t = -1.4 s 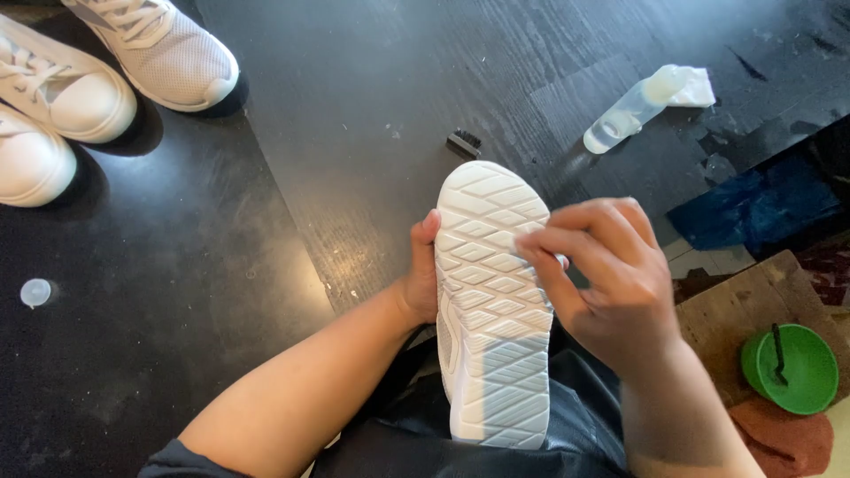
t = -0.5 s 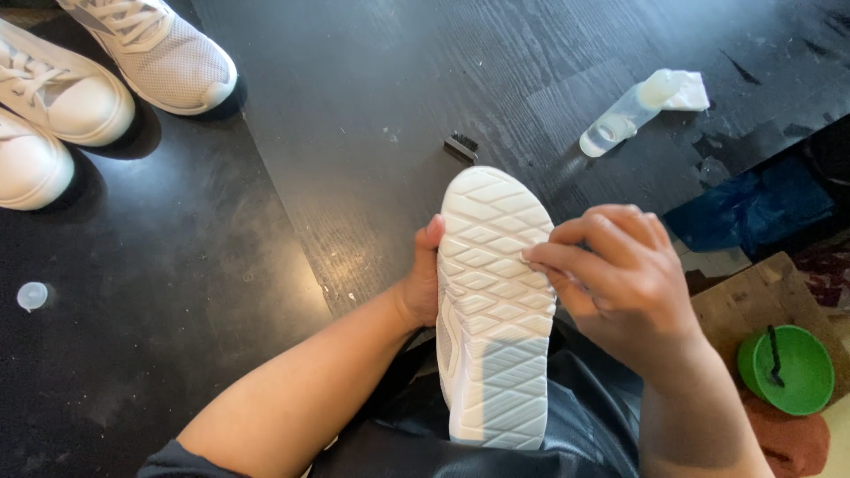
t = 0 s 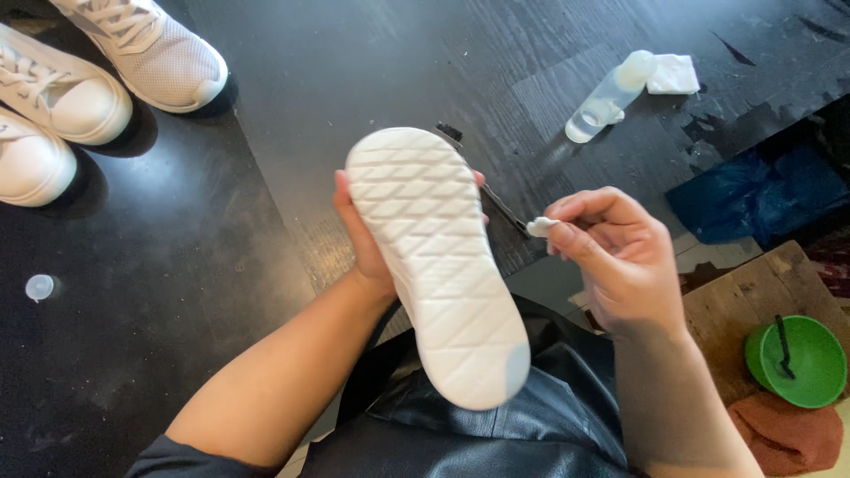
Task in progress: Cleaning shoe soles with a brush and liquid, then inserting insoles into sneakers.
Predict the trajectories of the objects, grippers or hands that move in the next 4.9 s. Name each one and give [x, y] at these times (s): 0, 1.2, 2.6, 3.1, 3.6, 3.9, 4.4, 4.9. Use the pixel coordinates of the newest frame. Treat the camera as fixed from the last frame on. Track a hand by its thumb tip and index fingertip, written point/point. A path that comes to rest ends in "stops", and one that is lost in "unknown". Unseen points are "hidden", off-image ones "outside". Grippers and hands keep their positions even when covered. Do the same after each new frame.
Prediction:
white sneaker with black stripes: [436, 266] [551, 171] [532, 160] [523, 167] [521, 164] [528, 168] [529, 171] [539, 185]
small white cotton wad: [541, 227] [649, 54] hidden hidden hidden [651, 49] [658, 53] [653, 131]
clear plastic bottle: [608, 98] [608, 98] [608, 98] [610, 88] [627, 95] stops
left hand: [337, 173]/[456, 162] [446, 86]/[522, 51] [433, 86]/[500, 54] [440, 78]/[523, 50] [436, 73]/[523, 50] [445, 76]/[525, 54] [442, 79]/[527, 61] [467, 69]/[551, 69]
right hand: [552, 230]/[558, 216] [650, 64]/[652, 65] [601, 92]/[632, 42] [647, 71]/[661, 52] [611, 94]/[645, 44] [650, 61]/[655, 47] [665, 58]/[664, 50] [651, 133]/[653, 126]

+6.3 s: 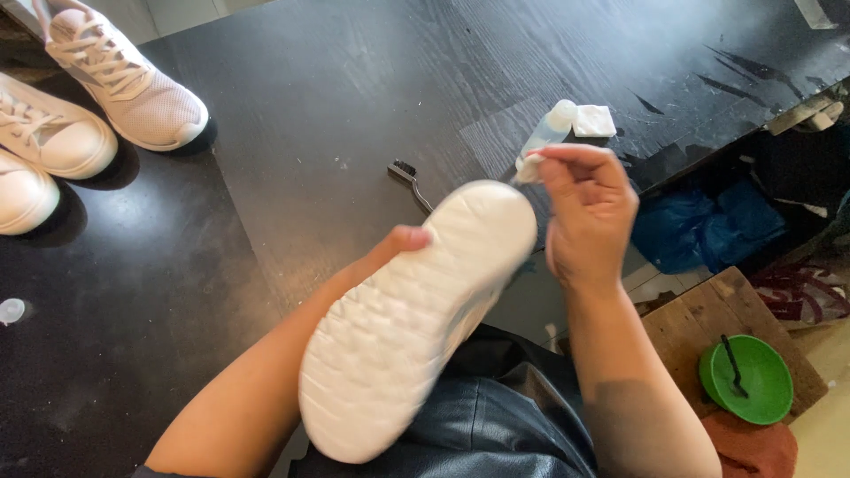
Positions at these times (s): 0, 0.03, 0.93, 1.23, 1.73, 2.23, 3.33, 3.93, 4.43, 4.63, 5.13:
white sneaker with black stripes: [412, 319] [419, 315] [488, 354] [470, 353] [459, 345] [461, 350] [471, 358] [468, 358] [464, 349] [468, 355] [464, 348]
small white cotton wad: [530, 167] [533, 165] [487, 220] [422, 265] [421, 256] [413, 300] [437, 326] [430, 324] [413, 273] [420, 316] [415, 267]
left hand: [423, 191]/[438, 166] [425, 194]/[438, 168] [440, 356]/[463, 239] [425, 349]/[459, 250] [430, 243]/[468, 264] [432, 239]/[460, 271] [434, 238]/[448, 274] [435, 241]/[439, 274] [434, 241]/[443, 276] [437, 244]/[458, 271] [427, 235]/[459, 274]
right hand: [540, 164]/[545, 155] [550, 157]/[557, 148] [489, 218]/[507, 204] [438, 268]/[432, 265] [423, 259]/[424, 257] [419, 293]/[415, 297] [441, 314]/[436, 326] [434, 315]/[431, 328] [425, 272]/[413, 269] [425, 306]/[421, 318] [426, 265]/[415, 265]

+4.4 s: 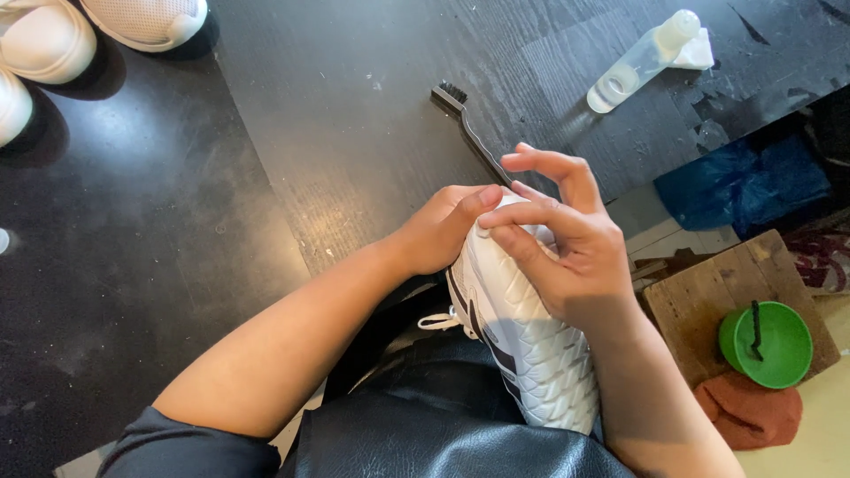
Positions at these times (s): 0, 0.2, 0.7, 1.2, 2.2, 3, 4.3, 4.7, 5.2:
small white cotton wad: [483, 230] [492, 284] [486, 222] [483, 261] [472, 248] [490, 287] [481, 222] [513, 207] [534, 207]
left hand: [498, 187]/[499, 230] [498, 192]/[515, 224] [492, 180]/[518, 229] [483, 185]/[501, 233] [492, 185]/[530, 216] [492, 188]/[492, 237] [470, 189]/[483, 242] [459, 221]/[500, 240] [468, 241]/[525, 217]
right hand: [498, 228]/[485, 225] [500, 273]/[493, 286] [500, 220]/[486, 219] [495, 253]/[490, 269] [484, 244]/[475, 249] [501, 273]/[493, 289] [495, 217]/[487, 220] [531, 201]/[521, 205] [550, 204]/[540, 217]

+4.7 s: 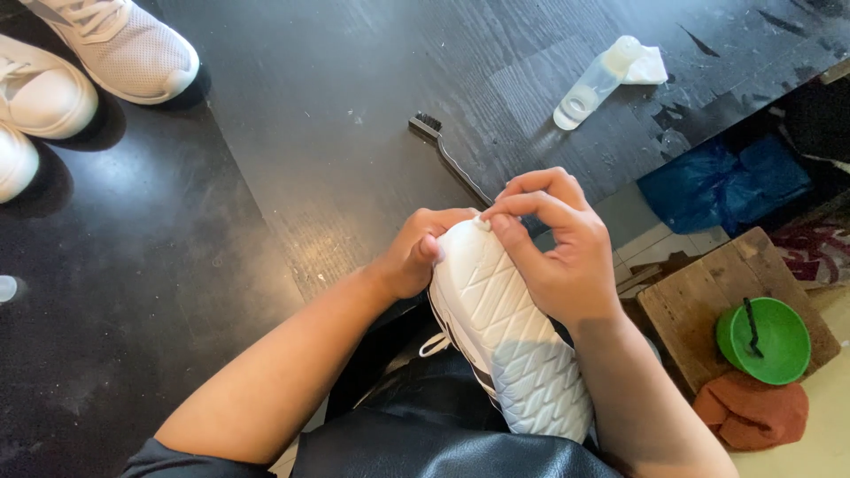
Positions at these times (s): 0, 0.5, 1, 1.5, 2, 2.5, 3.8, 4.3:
small white cotton wad: [482, 222] [503, 221] [507, 225] [506, 233] hidden hidden hidden hidden
left hand: [431, 237]/[477, 253] [442, 256]/[500, 231] [443, 252]/[495, 233] [447, 234]/[495, 237] [449, 229]/[500, 235] [458, 226]/[503, 235] stops
right hand: [498, 215]/[489, 219] [518, 216]/[510, 229] [519, 221]/[514, 236] [518, 233]/[516, 245] [491, 277]/[488, 286] [506, 251]/[498, 259] [485, 298]/[481, 293] [480, 315]/[469, 307]

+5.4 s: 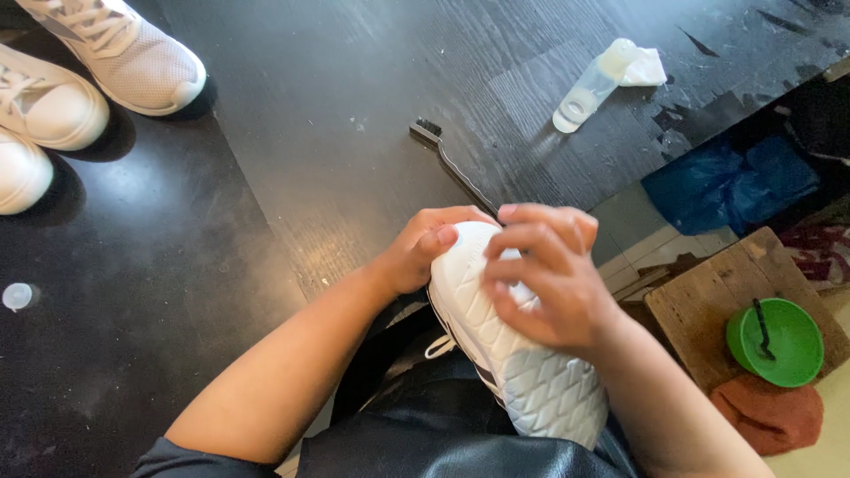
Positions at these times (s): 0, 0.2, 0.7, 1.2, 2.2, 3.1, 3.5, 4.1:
right hand: [490, 285]/[485, 281] [499, 270]/[494, 272] [486, 289]/[479, 288] [499, 252]/[503, 254] [502, 255]/[502, 258] [482, 300]/[482, 299] [493, 321]/[487, 316] [482, 301]/[480, 301]

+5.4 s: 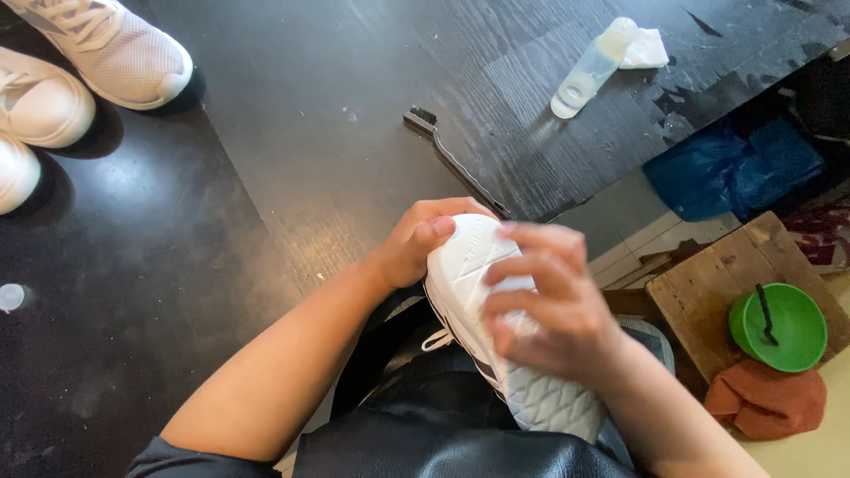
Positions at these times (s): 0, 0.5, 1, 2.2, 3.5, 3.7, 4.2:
right hand: [487, 313]/[489, 317] [511, 266]/[514, 270] [480, 318]/[483, 320] [500, 272]/[505, 273] [499, 266]/[503, 267] [497, 265]/[496, 268] [491, 261]/[490, 266]

